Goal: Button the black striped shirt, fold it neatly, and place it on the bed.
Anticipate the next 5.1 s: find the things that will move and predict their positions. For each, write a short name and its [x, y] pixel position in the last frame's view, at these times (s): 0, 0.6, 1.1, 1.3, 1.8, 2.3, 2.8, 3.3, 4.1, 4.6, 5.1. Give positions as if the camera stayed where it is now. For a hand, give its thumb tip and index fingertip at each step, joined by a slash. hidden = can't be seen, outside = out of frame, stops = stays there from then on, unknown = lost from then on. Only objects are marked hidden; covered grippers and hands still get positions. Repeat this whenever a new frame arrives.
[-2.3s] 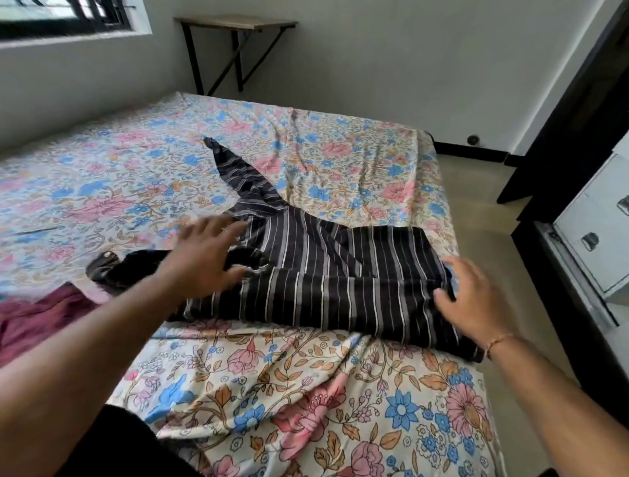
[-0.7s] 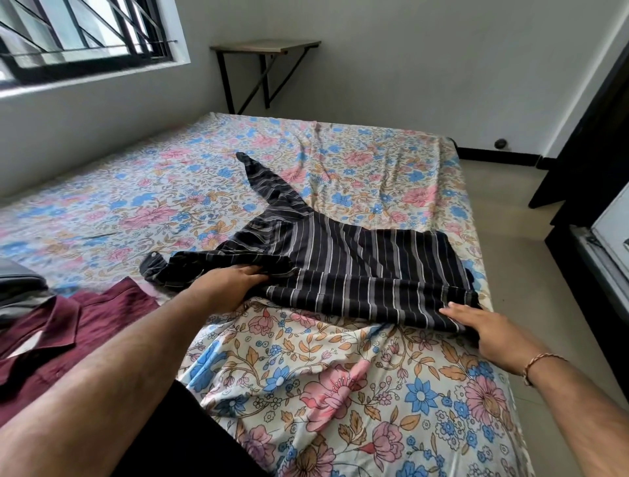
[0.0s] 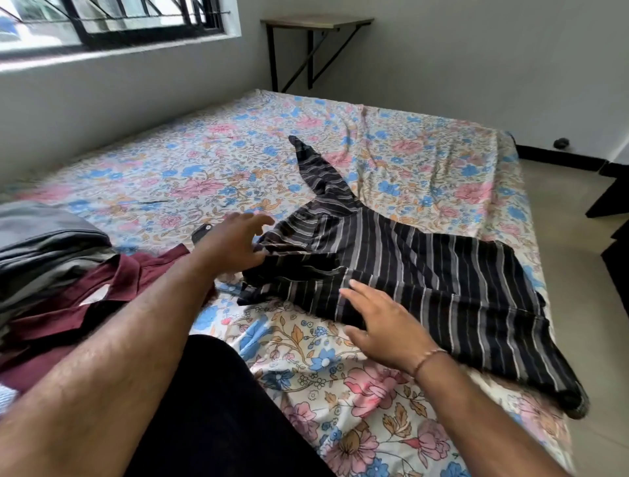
black striped shirt: [393, 270] [385, 263] [389, 266] [397, 271] [393, 281] [385, 274] [392, 272] [390, 273] [400, 291] [397, 299] [404, 303]
left hand: [267, 252]/[274, 225] [233, 240]/[216, 250] [316, 264]/[321, 256] [322, 265]/[315, 244] [308, 257]/[306, 261] [322, 255]/[312, 262] [380, 327]/[390, 297] [355, 322]/[377, 298] [332, 333]/[344, 306] [367, 226]/[390, 208] [375, 222]/[373, 218]
right hand: [348, 328]/[347, 283] [297, 278]/[303, 250] [422, 290]/[418, 304] [371, 360]/[400, 325] [504, 324]/[504, 323] [513, 306]/[518, 292] [468, 347]/[456, 314] [475, 331]/[478, 307] [499, 345]/[488, 319] [497, 262]/[507, 242] [530, 260]/[563, 280]

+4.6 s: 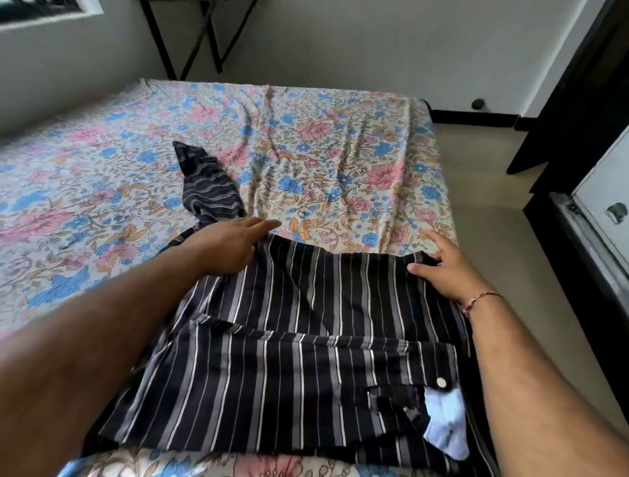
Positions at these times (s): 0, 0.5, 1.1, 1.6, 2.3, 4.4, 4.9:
black striped shirt: [300, 334] [309, 337] [276, 361] [291, 383] [258, 362] [235, 355] [238, 368]
left hand: [250, 247]/[278, 218] [269, 236]/[267, 231] [192, 290]/[197, 277] [271, 357]/[267, 340] [454, 382]/[420, 322] [144, 266]/[131, 273] [392, 422]/[385, 341]
right hand: [410, 265]/[420, 236] [445, 256]/[480, 277] [478, 320]/[465, 313] [459, 349]/[447, 328] [435, 314]/[434, 298] [374, 275]/[355, 274] [393, 361]/[418, 312]

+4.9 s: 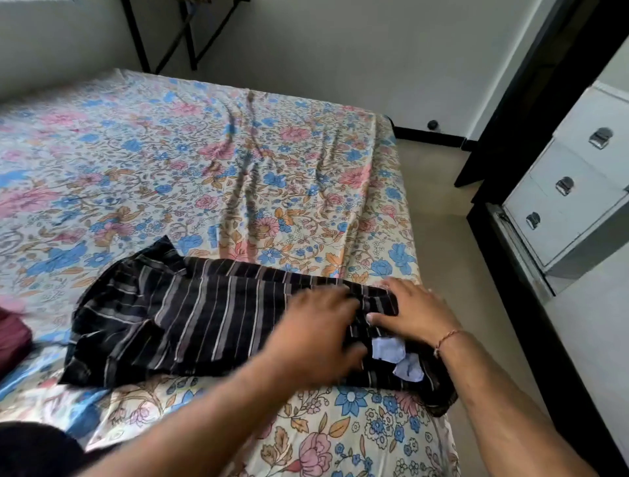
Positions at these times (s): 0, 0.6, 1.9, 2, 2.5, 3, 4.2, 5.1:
black striped shirt: [241, 320] [261, 319] [229, 320] [226, 319] [285, 317] [269, 318] [177, 237] outside
left hand: [365, 345]/[360, 293] [388, 323]/[397, 314] [347, 320]/[324, 286] [334, 306]/[332, 284] [331, 300]/[334, 292] [363, 328]/[336, 299] [161, 257]/[213, 258] unknown
right hand: [364, 314]/[383, 280] [448, 269]/[406, 285] [366, 293]/[352, 285] [373, 285]/[353, 282] [372, 308]/[388, 283] [368, 294]/[350, 294] [226, 290]/[209, 248] unknown

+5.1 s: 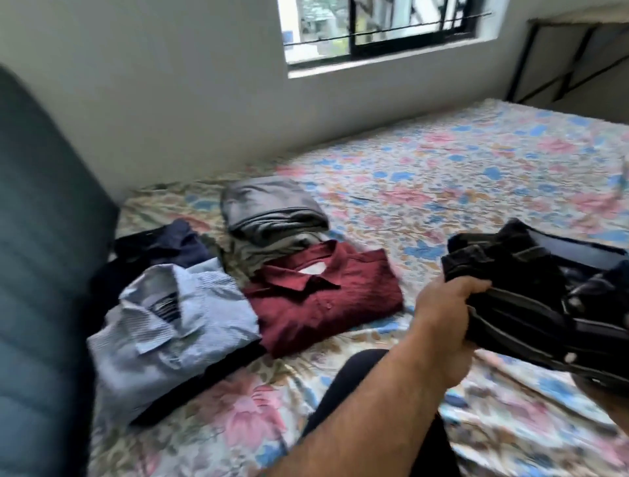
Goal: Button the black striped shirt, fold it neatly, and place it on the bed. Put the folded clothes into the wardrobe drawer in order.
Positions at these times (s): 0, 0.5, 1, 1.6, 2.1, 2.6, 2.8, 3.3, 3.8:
black striped shirt: [401, 289] [284, 263] [289, 274] [488, 286] hidden hidden hidden hidden hidden

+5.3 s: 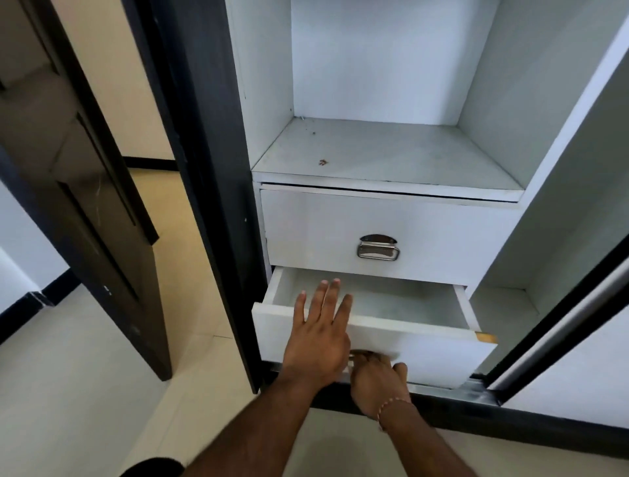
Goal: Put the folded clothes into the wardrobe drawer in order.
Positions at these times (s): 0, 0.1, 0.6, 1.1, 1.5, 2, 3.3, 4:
white wardrobe drawer with metal handle: [369, 329] [369, 337] [367, 367] [356, 371] stops
left hand: [345, 336]/[345, 300] [347, 340]/[345, 316] [356, 408]/[343, 396] [370, 409]/[353, 415] [513, 351]/[522, 354] unknown
right hand: [358, 379]/[353, 363] [355, 390]/[351, 376] [384, 414]/[391, 410] [394, 388]/[403, 399] [544, 333]/[548, 325] unknown

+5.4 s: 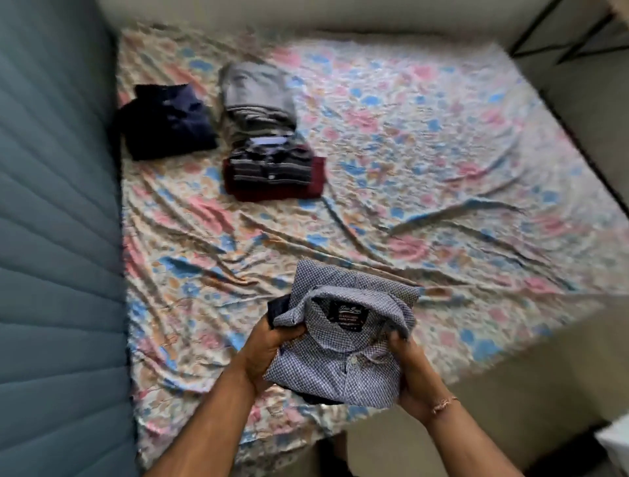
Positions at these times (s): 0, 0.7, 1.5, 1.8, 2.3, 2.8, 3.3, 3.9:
folded checked shirt stacked on a dark shirt: [339, 344] outside outside outside outside outside outside outside
left hand: [308, 331]/[314, 306] outside outside outside outside outside outside outside
right hand: [388, 333]/[372, 321] outside outside outside outside outside outside outside

